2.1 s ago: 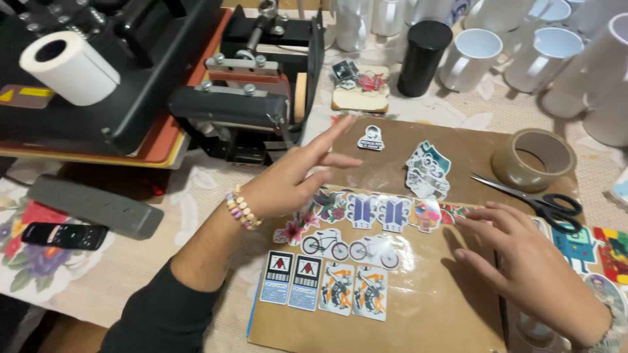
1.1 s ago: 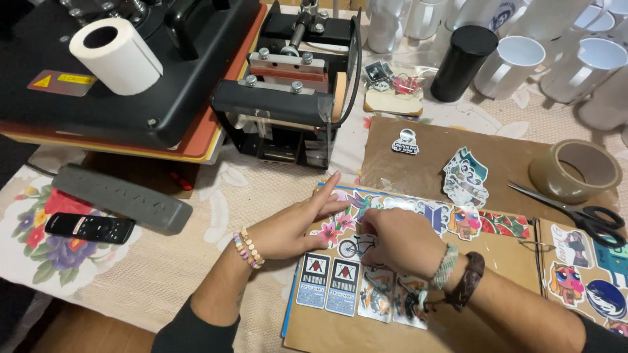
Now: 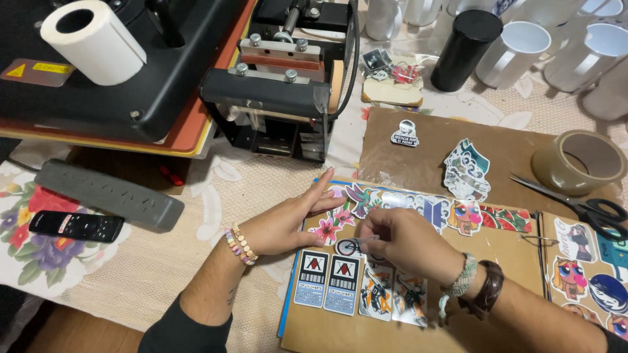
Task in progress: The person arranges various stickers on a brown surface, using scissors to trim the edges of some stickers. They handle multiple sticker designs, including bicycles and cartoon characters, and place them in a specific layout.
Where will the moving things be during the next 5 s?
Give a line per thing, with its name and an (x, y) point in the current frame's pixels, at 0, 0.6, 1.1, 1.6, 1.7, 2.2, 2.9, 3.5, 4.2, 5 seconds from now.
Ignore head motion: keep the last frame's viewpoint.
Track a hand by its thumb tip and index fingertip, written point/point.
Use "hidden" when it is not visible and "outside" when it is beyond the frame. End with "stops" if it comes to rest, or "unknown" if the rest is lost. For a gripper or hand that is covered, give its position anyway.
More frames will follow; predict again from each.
bicycle sticker: (355, 246) (356, 236) (352, 236) (352, 237) (368, 240) stops
bicycle sticker: (405, 257) (405, 257) hidden hidden hidden (410, 253) (409, 254) (409, 246) stops
left hand: (323, 249)/(331, 173) (320, 246)/(331, 170) (321, 245)/(332, 171) (320, 246)/(332, 171) (319, 247)/(333, 172) (351, 274)/(376, 214) (352, 282)/(373, 211) (352, 283)/(373, 212) (352, 285)/(373, 211) (323, 231)/(321, 162)
right hand: (362, 247)/(363, 242) (366, 234)/(364, 220) (364, 235)/(367, 220) (363, 242)/(368, 209) (350, 242)/(354, 208) (414, 275)/(417, 240) (414, 256)/(422, 257) (411, 247)/(420, 243) (411, 243)/(432, 219) (439, 322)/(438, 310)

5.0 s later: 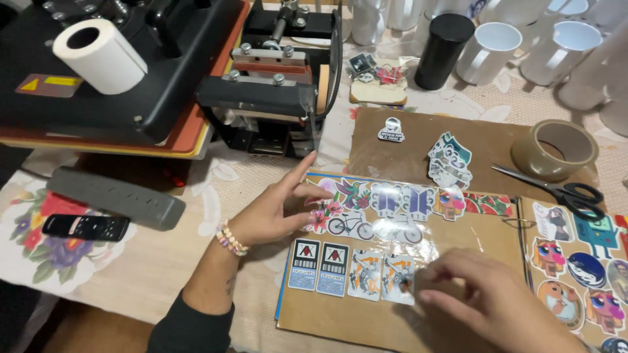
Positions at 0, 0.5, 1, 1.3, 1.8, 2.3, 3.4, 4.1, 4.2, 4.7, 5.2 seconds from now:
blue barcode card sticker: (304, 265) (302, 266) (297, 261) (299, 259) (299, 265) (306, 245) (306, 248) (304, 251) stops
left hand: (315, 218)/(310, 154) (300, 313)/(283, 205) (300, 303)/(284, 193) (299, 307)/(288, 193) (298, 306)/(284, 195) (299, 306)/(281, 194) (305, 281)/(281, 192) (302, 277)/(280, 192) (302, 274)/(280, 192) (305, 270)/(288, 195) (304, 270)/(289, 200)
right hand: (424, 296)/(424, 286) (307, 279)/(318, 239) (307, 256)/(314, 246) (310, 256)/(316, 249) (315, 265)/(309, 262) (306, 249)/(317, 226) (309, 247)/(310, 224) (307, 249)/(311, 229) (308, 250)/(312, 230) (319, 231)/(329, 204) (335, 275)/(345, 243)

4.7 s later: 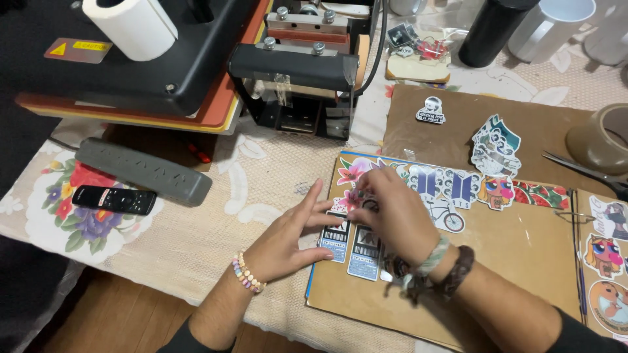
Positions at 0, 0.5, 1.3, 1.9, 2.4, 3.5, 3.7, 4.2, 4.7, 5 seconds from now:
blue barcode card sticker: (334, 238) (342, 229) stops
orange and white character sticker: hidden hidden hidden hidden hidden (397, 263) (397, 264) (394, 262) (390, 247) (390, 246)
left hand: (333, 258)/(318, 179) (332, 259)/(320, 185) (330, 259)/(322, 183) (330, 260)/(322, 185) (330, 261)/(325, 187) (365, 268)/(379, 189) (365, 271)/(378, 188) (365, 269)/(378, 187) stops
right hand: (348, 218)/(360, 190) (363, 265)/(374, 231) (367, 254)/(370, 239) (362, 248)/(368, 238) (365, 242)/(382, 212) (400, 267)/(401, 248) (399, 262)/(407, 266) (393, 262)/(415, 265) (395, 246)/(403, 239) (393, 247)/(403, 225)

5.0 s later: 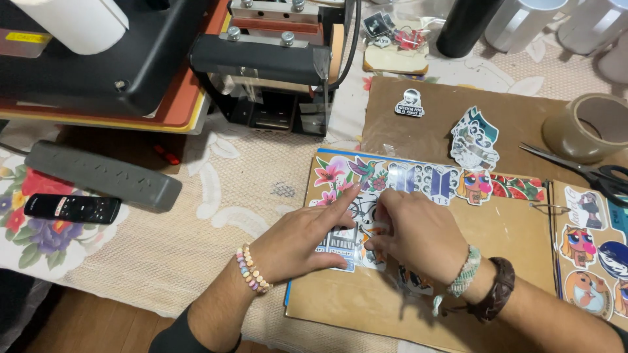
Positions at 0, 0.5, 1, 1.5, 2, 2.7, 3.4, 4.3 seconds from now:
orange and white character sticker: (415, 280) (415, 280) (420, 271) (422, 272) (415, 254) stops
left hand: (342, 267)/(355, 185) (350, 260)/(361, 197) (362, 260)/(378, 213) stops
right hand: (374, 245)/(384, 221) (417, 228)/(425, 207) (415, 282)/(425, 253) (415, 267)/(420, 259) (403, 251)/(430, 256) (401, 232)/(432, 216) (404, 259)/(415, 243) (398, 246)/(428, 255)

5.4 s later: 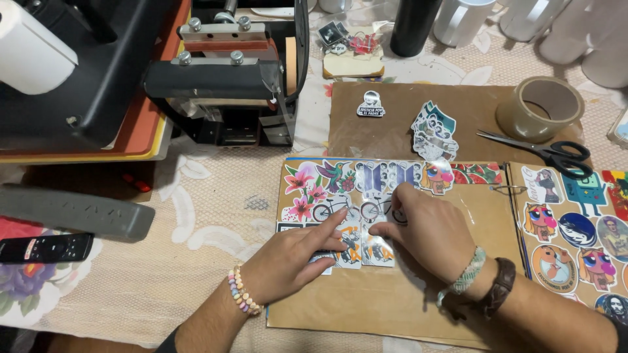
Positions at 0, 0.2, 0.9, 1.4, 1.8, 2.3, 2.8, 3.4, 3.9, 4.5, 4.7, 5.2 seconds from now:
black-handled scissors: (543, 151) (543, 151) (546, 150) (549, 138) outside (570, 262) (589, 267) outside outside outside outside outside
teal cartoon robot sticker: (439, 120) (439, 120) (439, 120) (439, 120) (439, 120) (439, 120) (439, 120) (439, 120) (439, 120) (439, 120) (439, 120) (423, 110)
left hand: (334, 264)/(342, 212) (335, 264)/(344, 214) (335, 237)/(343, 228) (386, 261)/(392, 251) (475, 256)/(479, 239) (463, 202)/(467, 194) (467, 210)/(471, 203) (480, 222)/(458, 187) (474, 217)/(473, 192) (354, 166)/(337, 132) (353, 170)/(344, 141) (350, 168)/(340, 141)
right hand: (370, 230)/(403, 211) (373, 253)/(397, 234) (562, 169)/(559, 151) (565, 155)/(542, 136) (558, 324)/(536, 296) (478, 297)/(490, 266) (482, 303)/(489, 275) (497, 257)/(520, 253) (521, 258)/(517, 240) (625, 205)/(627, 182) (473, 155)/(467, 140) (428, 120)/(444, 109)

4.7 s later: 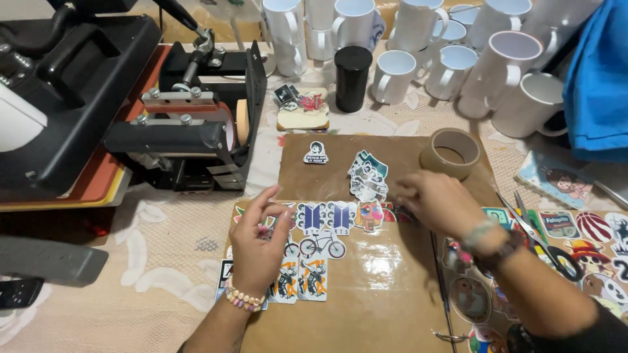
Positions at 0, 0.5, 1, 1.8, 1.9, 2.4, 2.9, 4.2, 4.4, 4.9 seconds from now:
gray die-cut cartoon sticker: hidden (372, 181) (391, 171) (384, 175) (384, 175) (384, 171) (399, 170) (359, 295) stops
purple logo sticker: hidden (375, 160) (383, 165) (380, 171) stops
left hand: (286, 213)/(278, 188) (282, 212)/(272, 188) (285, 214)/(275, 189) (287, 217)/(279, 190) (287, 216)/(279, 190) (289, 218)/(283, 187) (290, 218)/(283, 190) (346, 291)/(356, 298) (342, 292)/(359, 298) (352, 300)/(291, 262)
right hand: (400, 198)/(398, 184) (369, 166)/(382, 157) (398, 165)/(393, 145) (383, 157)/(396, 165) (387, 159)/(391, 159) (388, 171)/(391, 158) (412, 166)/(401, 163) (377, 328)/(378, 314) (378, 332)/(378, 315) (378, 334)/(381, 318)

